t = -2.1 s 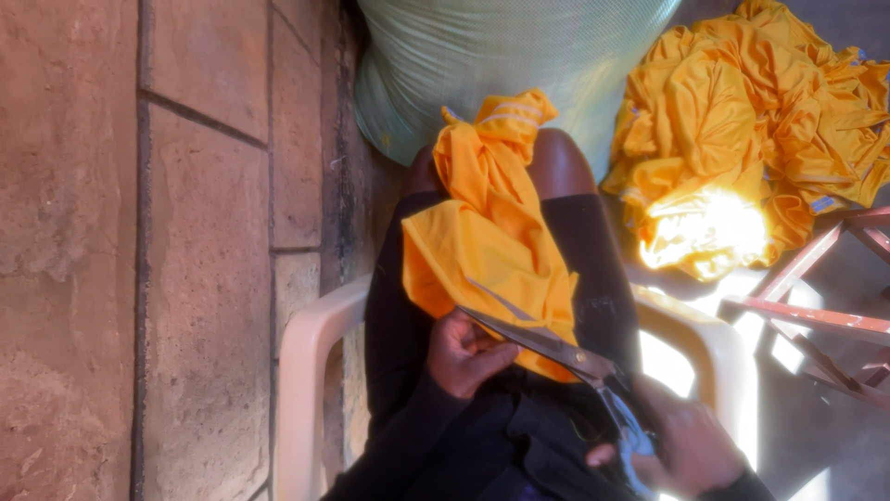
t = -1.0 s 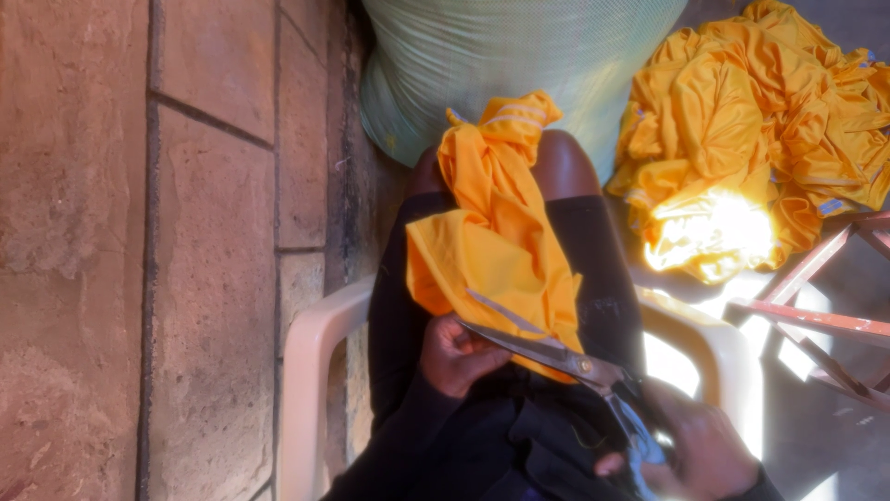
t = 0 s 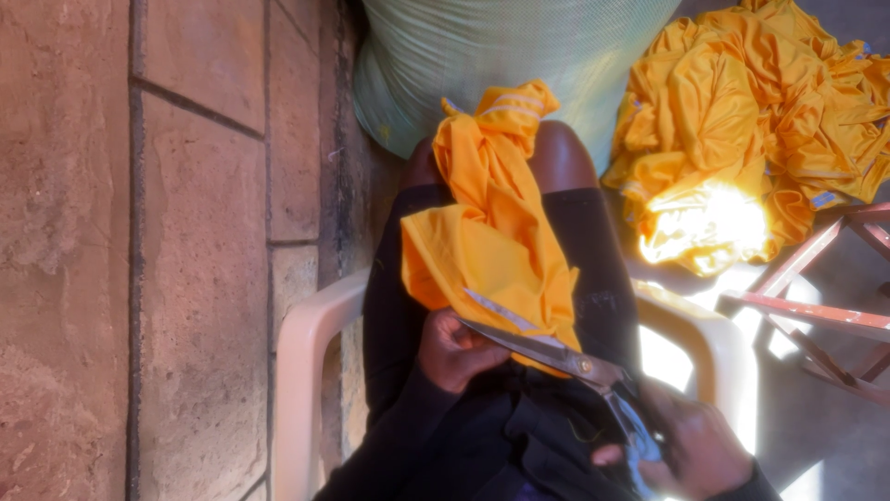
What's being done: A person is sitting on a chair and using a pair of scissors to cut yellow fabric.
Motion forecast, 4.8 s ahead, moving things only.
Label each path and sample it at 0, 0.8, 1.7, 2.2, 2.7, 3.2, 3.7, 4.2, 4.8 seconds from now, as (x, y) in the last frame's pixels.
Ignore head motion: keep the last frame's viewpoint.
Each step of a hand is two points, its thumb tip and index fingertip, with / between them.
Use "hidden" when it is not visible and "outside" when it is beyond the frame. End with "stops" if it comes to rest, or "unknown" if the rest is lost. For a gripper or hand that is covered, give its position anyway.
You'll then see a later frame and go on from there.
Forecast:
large metal scissors with blue-wrapped handle: (585, 366) (582, 361) (604, 367) (596, 365) (582, 356) (589, 364) (596, 365) (587, 356) (585, 358)
left hand: (515, 352)/(507, 318) (527, 352)/(520, 323) (500, 324)/(502, 300) (503, 333)/(493, 294) (501, 336)/(491, 301) (503, 335)/(494, 306) (497, 327)/(494, 301) (507, 336)/(496, 309) (507, 334)/(496, 304)
right hand: (606, 461)/(616, 373) (596, 459)/(608, 372) (614, 460)/(628, 397) (607, 464)/(618, 375) (591, 456)/(602, 364) (607, 452)/(601, 371) (605, 462)/(614, 373) (597, 457)/(610, 362) (594, 458)/(606, 372)

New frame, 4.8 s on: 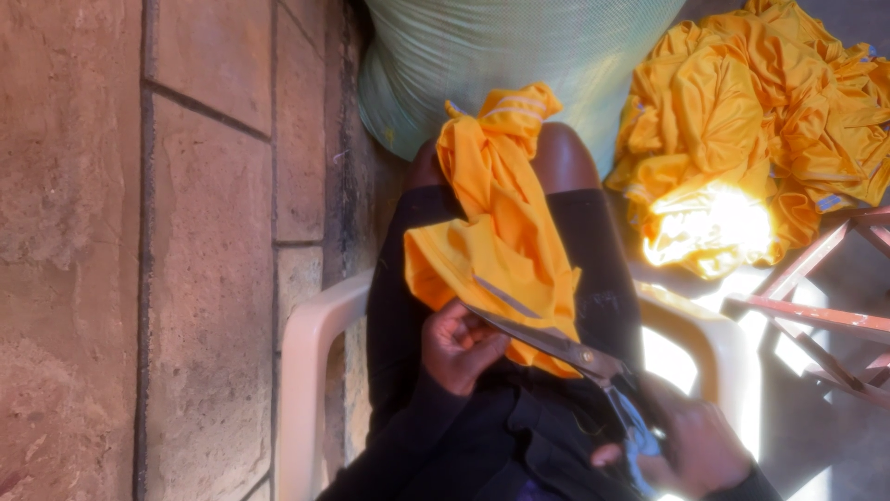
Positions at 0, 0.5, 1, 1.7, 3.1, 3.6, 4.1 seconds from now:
large metal scissors with blue-wrapped handle: (588, 359) (594, 366) (606, 370) (593, 360) (603, 365) (588, 359) (591, 363)
left hand: (511, 335)/(500, 305) (511, 336)/(500, 307) (500, 323)/(496, 294) (499, 326)/(488, 288) (493, 310)/(492, 282) (505, 332)/(497, 306) (506, 330)/(497, 303)
right hand: (597, 459)/(610, 374) (611, 457)/(611, 376) (610, 467)/(624, 389) (598, 459)/(609, 367) (612, 459)/(622, 382) (595, 458)/(609, 365) (603, 453)/(606, 373)

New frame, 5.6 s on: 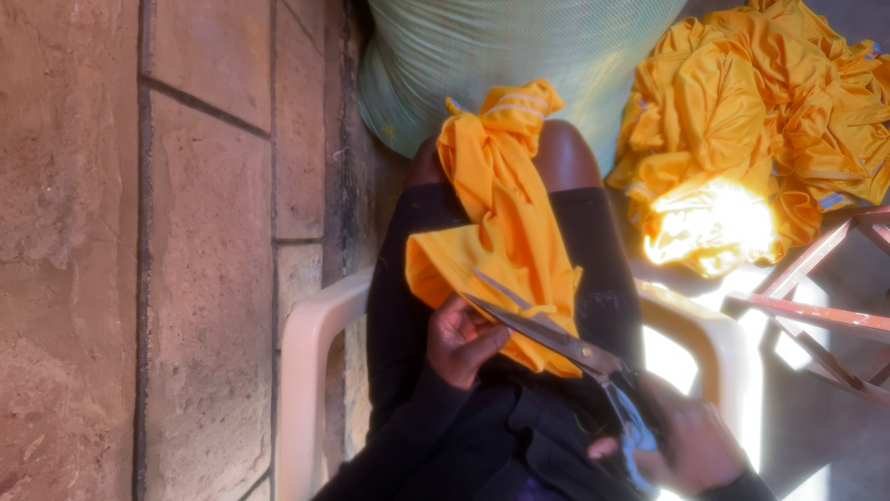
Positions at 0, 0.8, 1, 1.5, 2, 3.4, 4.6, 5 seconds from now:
large metal scissors with blue-wrapped handle: (588, 355) (598, 365) (604, 366) (590, 356) (605, 366) (590, 355) (594, 354) (597, 357)
right hand: (596, 452)/(610, 365) (622, 452)/(618, 382) (615, 458)/(620, 389) (601, 457)/(613, 368) (640, 448)/(626, 387) (598, 453)/(609, 365) (604, 453)/(617, 369) (608, 455)/(617, 371)

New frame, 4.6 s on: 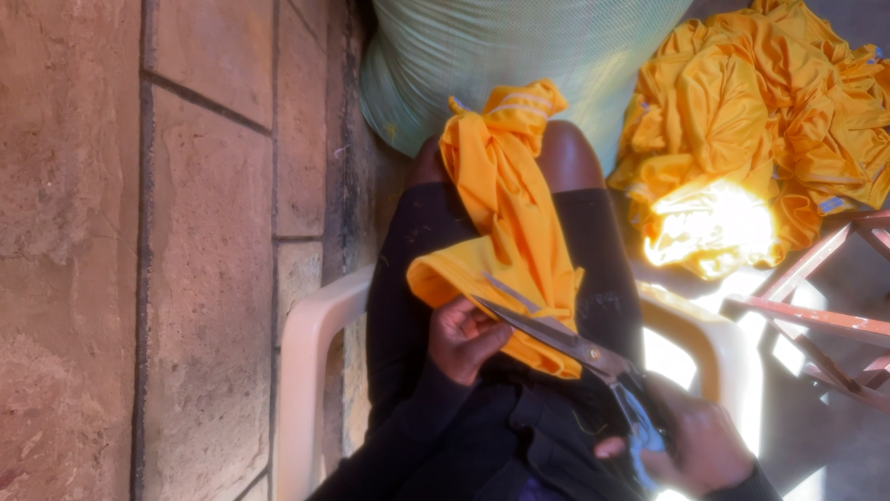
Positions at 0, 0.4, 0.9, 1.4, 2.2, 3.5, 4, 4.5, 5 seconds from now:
left hand: (512, 328)/(506, 301) (511, 327)/(505, 298) (504, 313)/(497, 320) (514, 324)/(506, 296) (517, 327)/(507, 302) (511, 327)/(503, 300) (514, 328)/(505, 302) (506, 321)/(501, 295) (505, 325)/(491, 287)
right hand: (605, 454)/(619, 371) (609, 457)/(618, 372) (638, 447)/(632, 388) (609, 454)/(623, 374) (605, 450)/(616, 369) (608, 449)/(621, 367) (637, 436)/(630, 377) (618, 459)/(629, 380) (607, 444)/(615, 366)

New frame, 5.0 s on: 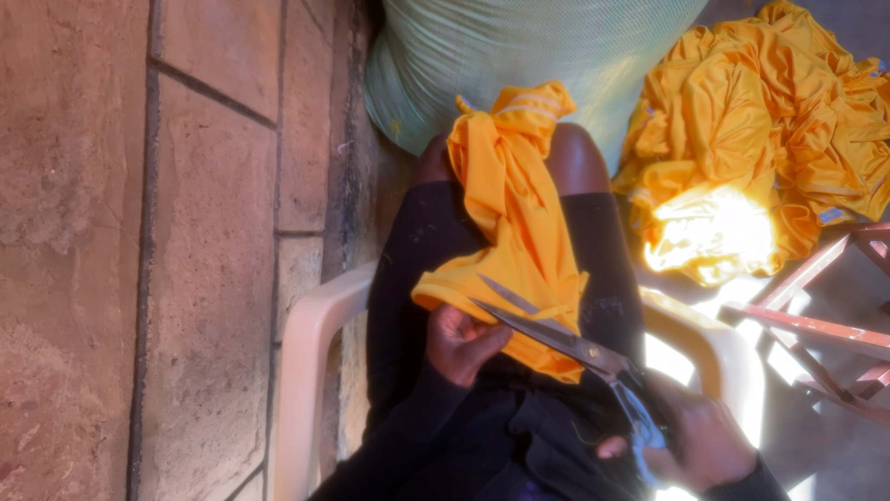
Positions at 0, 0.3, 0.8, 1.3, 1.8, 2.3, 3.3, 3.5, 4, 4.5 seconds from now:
large metal scissors with blue-wrapped handle: (594, 355) (593, 355) (601, 361) (598, 359) (594, 357) (588, 353) (604, 337) (599, 335) (598, 332) (593, 327)
yellow garment with white stripes: (520, 244) (520, 242) (520, 243) (522, 244) (523, 246) (522, 245) (532, 232) (531, 231) (526, 229) (518, 225)
left hand: (511, 328)/(497, 289) (514, 330)/(498, 289) (513, 333)/(497, 289) (516, 330)/(506, 295) (515, 331)/(505, 294) (509, 333)/(493, 294) (538, 285)/(540, 246) (535, 279)/(529, 237) (527, 292)/(519, 228) (512, 269)/(502, 224)
right hand: (609, 449)/(618, 372) (609, 452)/(619, 373) (637, 442)/(629, 377) (609, 455)/(620, 382) (619, 448)/(619, 378) (607, 448)/(615, 384) (590, 430)/(610, 344) (593, 425)/(609, 353) (590, 424)/(613, 341) (583, 420)/(610, 341)

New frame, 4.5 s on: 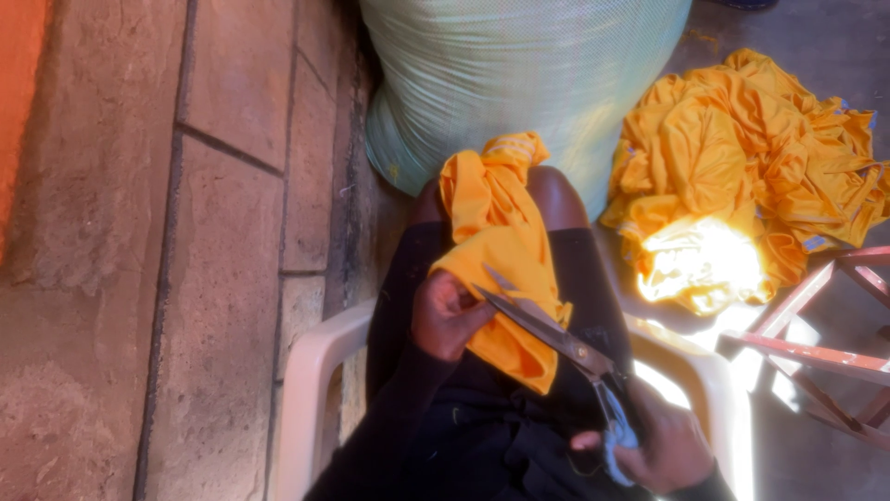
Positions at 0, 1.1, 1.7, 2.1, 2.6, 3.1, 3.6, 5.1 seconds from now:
large metal scissors with blue-wrapped handle: (583, 354) (566, 359) (563, 394) (554, 388) (523, 360) (520, 358) (518, 361) (543, 374)
yellow garment with white stripes: (505, 259) (498, 230) (470, 279) (470, 277) (459, 271) (454, 271) (456, 274) (462, 273)
left hand: (501, 300)/(490, 259) (494, 304)/(476, 251) (462, 368)/(453, 319) (450, 359)/(429, 304) (433, 339)/(412, 287) (424, 336)/(406, 288) (429, 350)/(410, 302) (431, 342)/(421, 298)
right hand: (578, 446)/(599, 367) (553, 450)/(587, 391) (561, 496)/(588, 441) (557, 490)/(589, 434) (526, 462)/(548, 388) (526, 460)/(559, 399) (522, 465)/(556, 405) (542, 476)/(584, 429)

